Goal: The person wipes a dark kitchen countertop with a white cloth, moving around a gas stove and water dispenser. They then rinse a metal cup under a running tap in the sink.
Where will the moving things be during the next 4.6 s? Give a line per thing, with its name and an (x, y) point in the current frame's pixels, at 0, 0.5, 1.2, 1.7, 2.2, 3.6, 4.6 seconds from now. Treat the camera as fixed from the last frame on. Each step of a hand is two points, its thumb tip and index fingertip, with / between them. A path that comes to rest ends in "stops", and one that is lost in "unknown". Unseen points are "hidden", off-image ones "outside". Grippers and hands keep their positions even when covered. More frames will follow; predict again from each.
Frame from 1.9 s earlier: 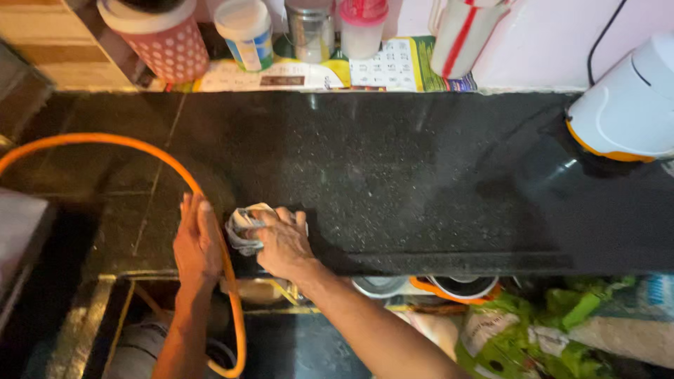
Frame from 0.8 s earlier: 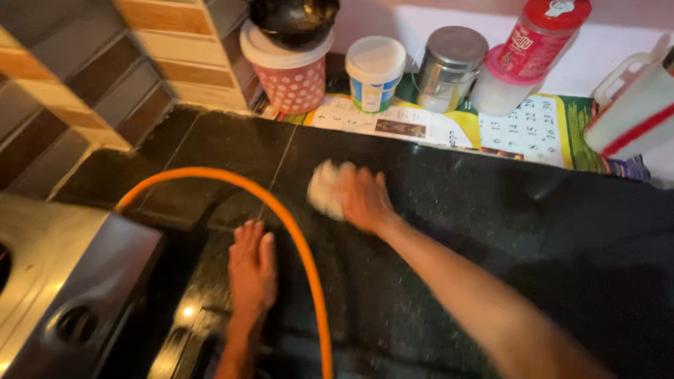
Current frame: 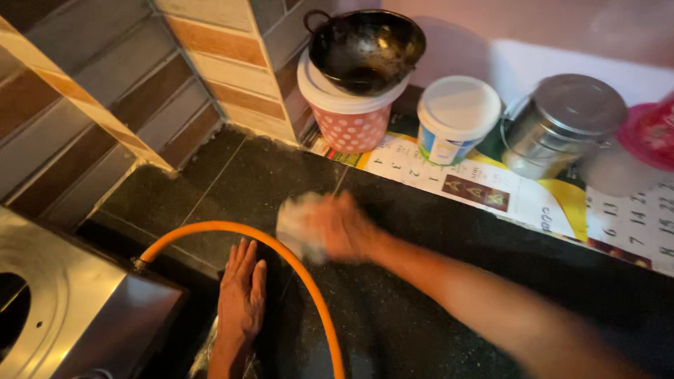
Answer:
white cloth: (303, 226) (269, 154) (236, 129) (205, 153) (277, 141) (267, 317) outside
left hand: (260, 260)/(251, 238) (231, 232)/(227, 220) (222, 224)/(213, 205) (216, 216)/(208, 198) (213, 217)/(202, 201) (279, 343)/(265, 303) outside
right hand: (316, 230)/(296, 219) (276, 184)/(267, 161) (231, 157)/(224, 140) (228, 135)/(220, 126) (273, 155)/(277, 137) (323, 258)/(314, 241) outside

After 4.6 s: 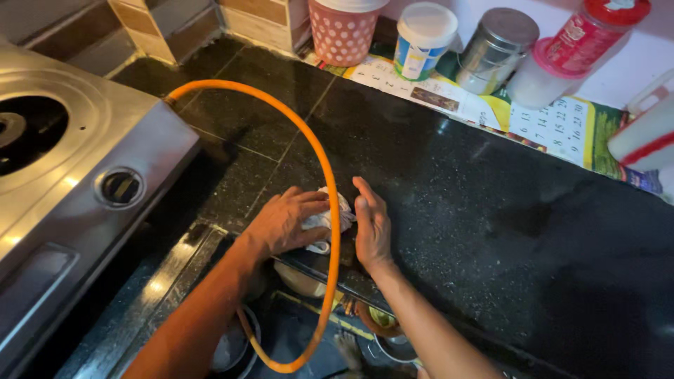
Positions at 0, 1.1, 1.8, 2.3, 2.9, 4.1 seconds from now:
white cloth: (326, 219) (222, 197) (181, 254) (185, 247) (199, 241) (113, 342)
left hand: (319, 231)/(323, 203) (223, 194)/(214, 171) (181, 259)/(172, 242) (173, 255)/(167, 244) (182, 255)/(174, 237) outside
right hand: (366, 197)/(362, 180) (254, 243)/(262, 217) (252, 231)/(260, 210) (255, 224)/(261, 209) (258, 225)/(266, 206) (128, 370)/(106, 342)

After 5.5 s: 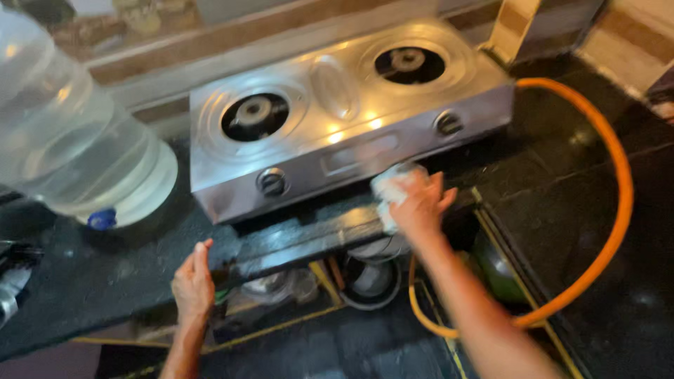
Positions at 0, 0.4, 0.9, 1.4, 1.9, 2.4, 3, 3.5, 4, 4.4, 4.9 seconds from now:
white cloth: (393, 192) (231, 251) (178, 275) (215, 159) (212, 202) (219, 217) (194, 224) (90, 258) (13, 250) (12, 216) outside
left hand: (198, 246)/(205, 244) (144, 271)/(152, 264) (133, 273)/(143, 264) (181, 246)/(186, 230) (174, 222)/(186, 207) (179, 216)/(192, 203) (130, 248)/(149, 235) (29, 264)/(44, 252) (20, 246)/(69, 239) outside/(49, 240) outside/(41, 278)
right hand: (386, 203)/(388, 183) (230, 273)/(242, 256) (189, 297)/(198, 276) (223, 180)/(220, 161) (215, 233)/(227, 208) (224, 246)/(235, 221) (193, 253)/(203, 237) (109, 291)/(108, 265) (60, 279)/(50, 264) (50, 243)/(47, 228) (40, 338)/(26, 315)

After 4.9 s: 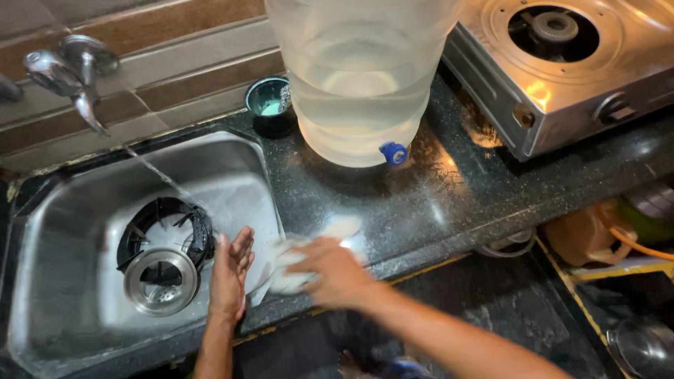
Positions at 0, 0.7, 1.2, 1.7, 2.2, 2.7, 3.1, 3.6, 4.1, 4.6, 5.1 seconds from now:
white cloth: (297, 261) (257, 280) (335, 258) (367, 271) (481, 246) (524, 229) (535, 278) stops
black stove pan supports: (165, 237) (165, 237) (165, 237) (165, 237) (165, 237) (165, 237) (165, 237) (165, 237) (165, 237) (165, 237) (210, 322)
chrome tap knob: (51, 72) (51, 72) (51, 72) (51, 72) (51, 72) (51, 72) (51, 72) (102, 263) (42, 223) outside outside
left hand: (220, 238)/(248, 229) (204, 257)/(236, 257) (250, 245)/(276, 242) (302, 268)/(308, 254) (424, 254)/(419, 242) (470, 246)/(470, 255) (322, 291)/(334, 294) (160, 255)/(119, 215) (113, 198)/(90, 167) (117, 300)/(78, 293) (208, 306)/(187, 304)
right hand: (309, 292)/(289, 268) (264, 311)/(243, 304) (344, 289)/(322, 276) (382, 294)/(362, 283) (495, 228)/(483, 216) (491, 248)/(521, 202) (372, 348)/(363, 313) (279, 300)/(273, 307) (231, 259)/(230, 252) (195, 245)/(188, 248) (130, 238)/(150, 194)

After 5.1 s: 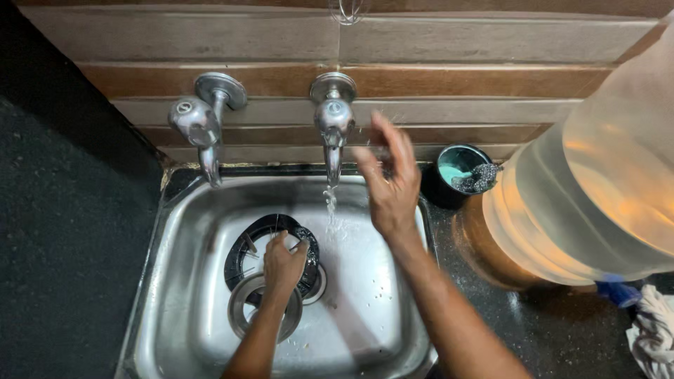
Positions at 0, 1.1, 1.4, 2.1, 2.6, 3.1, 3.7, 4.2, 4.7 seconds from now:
black stove pan supports: (272, 256) (301, 254) (342, 258) (335, 240) (347, 247) (347, 250) (355, 228) (389, 264) (543, 269)
steel burner drip ring: (264, 307) (264, 307) (264, 307) (284, 277) (298, 252) (341, 228) (317, 221) (371, 230) (581, 243)
left hand: (306, 243)/(283, 233) (343, 251)/(325, 244) (338, 235)/(340, 224) (313, 266)/(299, 248) (312, 238)/(306, 247) (348, 203)/(353, 201) (273, 191)/(280, 189) (307, 192)/(329, 187) (511, 206)/(477, 178)
right hand: (353, 158)/(370, 124) (342, 247)/(360, 242) (336, 233)/(331, 225) (317, 212)/(320, 202) (332, 227)/(332, 208) (343, 188)/(331, 208) (323, 215)/(333, 167) (389, 215)/(392, 169) (596, 241)/(585, 223)

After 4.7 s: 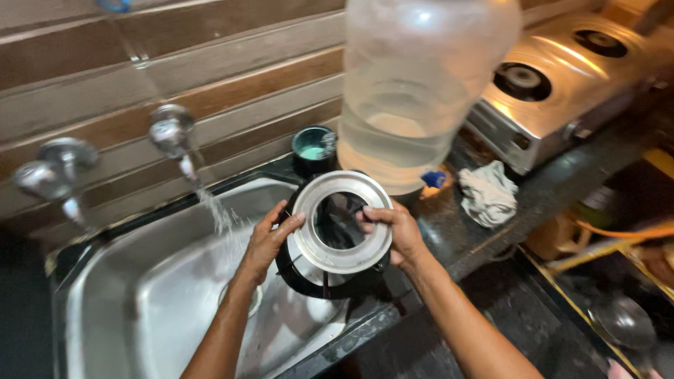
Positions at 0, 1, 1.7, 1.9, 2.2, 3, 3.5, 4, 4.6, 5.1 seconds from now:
white cloth: (488, 194) (459, 174) (455, 164) (460, 203) stops
black stove pan supports: (324, 253) (418, 280) stops
steel burner drip ring: (342, 221) (429, 204) stops
left hand: (300, 215)/(288, 201) (395, 214)/(358, 195) (336, 217)/(333, 216) (235, 230)/(248, 219) (203, 238)/(212, 229) (237, 240)/(247, 241) (228, 246)/(241, 236) (206, 230)/(223, 220) (184, 233)/(198, 225) (133, 226)/(148, 219)
right hand: (367, 211)/(361, 200) (449, 193)/(459, 177) (468, 166)/(466, 162) (297, 199)/(281, 206) (237, 229)/(224, 230) (263, 232)/(255, 228) (270, 228)/(256, 222) (244, 225)/(232, 221) (223, 225)/(214, 219) (203, 219)/(193, 214)

